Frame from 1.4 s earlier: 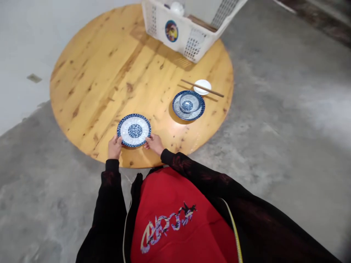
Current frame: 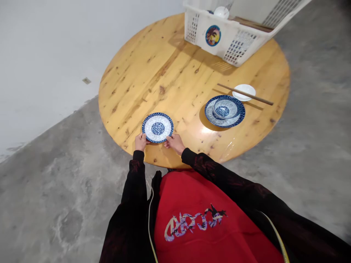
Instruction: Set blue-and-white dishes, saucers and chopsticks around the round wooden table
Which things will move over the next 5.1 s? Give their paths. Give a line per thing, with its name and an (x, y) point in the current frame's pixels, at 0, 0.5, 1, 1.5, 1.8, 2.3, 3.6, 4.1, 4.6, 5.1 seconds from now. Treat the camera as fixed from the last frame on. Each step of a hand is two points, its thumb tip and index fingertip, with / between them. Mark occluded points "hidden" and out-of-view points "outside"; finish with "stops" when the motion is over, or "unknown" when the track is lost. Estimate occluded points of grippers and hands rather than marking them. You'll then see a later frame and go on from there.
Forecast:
left hand: (146, 134)/(146, 138) (145, 133)/(144, 138) (144, 134)/(144, 138) (145, 134)/(144, 138) (144, 133)/(144, 137) (144, 133)/(143, 136) (144, 135)/(145, 140) (144, 133)/(145, 138) (142, 134)/(144, 140) (126, 139)/(130, 140)
right hand: (166, 138)/(166, 139) (164, 138)/(165, 138) (164, 138)/(164, 139) (164, 138)/(164, 139) (163, 138)/(163, 139) (162, 137)/(163, 138) (165, 136)/(165, 138) (164, 135)/(164, 137) (164, 134)/(164, 138) (180, 146)/(181, 150)

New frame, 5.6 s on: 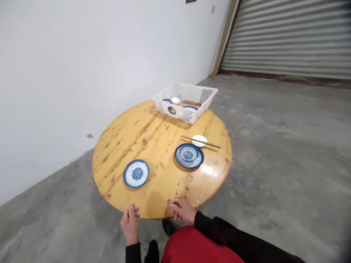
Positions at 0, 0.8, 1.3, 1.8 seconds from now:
left hand: (134, 205)/(136, 205) (267, 183)/(272, 187) (267, 150)/(271, 153) (263, 125)/(267, 127)
right hand: (170, 206)/(173, 209) (294, 192)/(282, 195) (289, 151)/(281, 158) (282, 129)/(277, 137)

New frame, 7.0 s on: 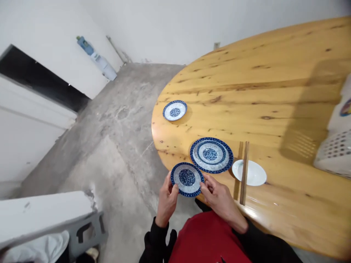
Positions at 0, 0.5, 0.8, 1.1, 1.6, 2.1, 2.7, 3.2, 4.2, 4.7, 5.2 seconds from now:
blue-and-white bowl: (187, 179) (202, 157) (193, 145) (172, 123) (169, 106) (173, 107) (173, 108) (173, 109) (173, 109) (174, 105) (174, 105)
left hand: (177, 184)/(177, 171) (188, 156)/(192, 151) (182, 144)/(184, 147) (165, 123)/(167, 126) (166, 108)/(167, 109) (169, 107)/(171, 110) (170, 107)/(171, 110) (170, 107)/(172, 110) (169, 105)/(170, 106) unknown
right hand: (199, 182)/(196, 176) (213, 165)/(214, 160) (203, 154)/(207, 151) (178, 129)/(182, 129) (174, 109)/(176, 113) (180, 113)/(178, 113) (179, 114)/(177, 114) (179, 115)/(177, 115) (172, 120)/(177, 124) (171, 130)/(175, 131) (194, 187)/(196, 184)

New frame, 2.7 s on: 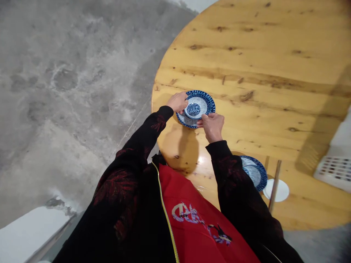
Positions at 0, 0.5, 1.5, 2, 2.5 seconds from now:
left hand: (186, 102)/(187, 106) (187, 102)/(187, 106) (186, 98)/(183, 98) unknown
right hand: (202, 116)/(202, 118) (202, 118)/(201, 119) (208, 137)/(207, 138) (211, 156)/(210, 153) (266, 246)/(254, 230)

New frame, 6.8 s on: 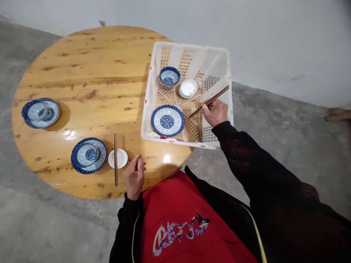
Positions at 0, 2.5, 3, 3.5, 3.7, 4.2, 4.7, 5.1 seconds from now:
small white saucer: (188, 88) hidden (188, 85) (96, 219) outside (29, 255) (13, 189) (41, 153)
pair of wooden chopsticks: (209, 102) hidden hidden hidden (117, 243) (55, 254) (26, 198) (28, 180)

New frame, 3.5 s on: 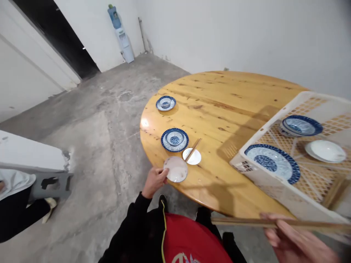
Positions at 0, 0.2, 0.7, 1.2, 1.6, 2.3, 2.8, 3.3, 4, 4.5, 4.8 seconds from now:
small white saucer: (175, 169) (138, 176) (126, 156) (139, 123) (155, 116) (167, 114) stops
pair of wooden chopsticks: hidden (192, 194) (144, 165) (145, 131) (150, 124) (145, 115) (150, 109) (151, 110) (151, 108) (156, 108) (160, 115)
left hand: (168, 169)/(166, 182) (135, 177)/(133, 189) (124, 158)/(122, 168) (136, 125)/(132, 132) (153, 117)/(149, 121) (165, 115)/(160, 116) (162, 99)/(159, 104) (163, 102)/(161, 103) (165, 100)/(163, 103) (165, 100)/(162, 101) (164, 97)/(161, 101)

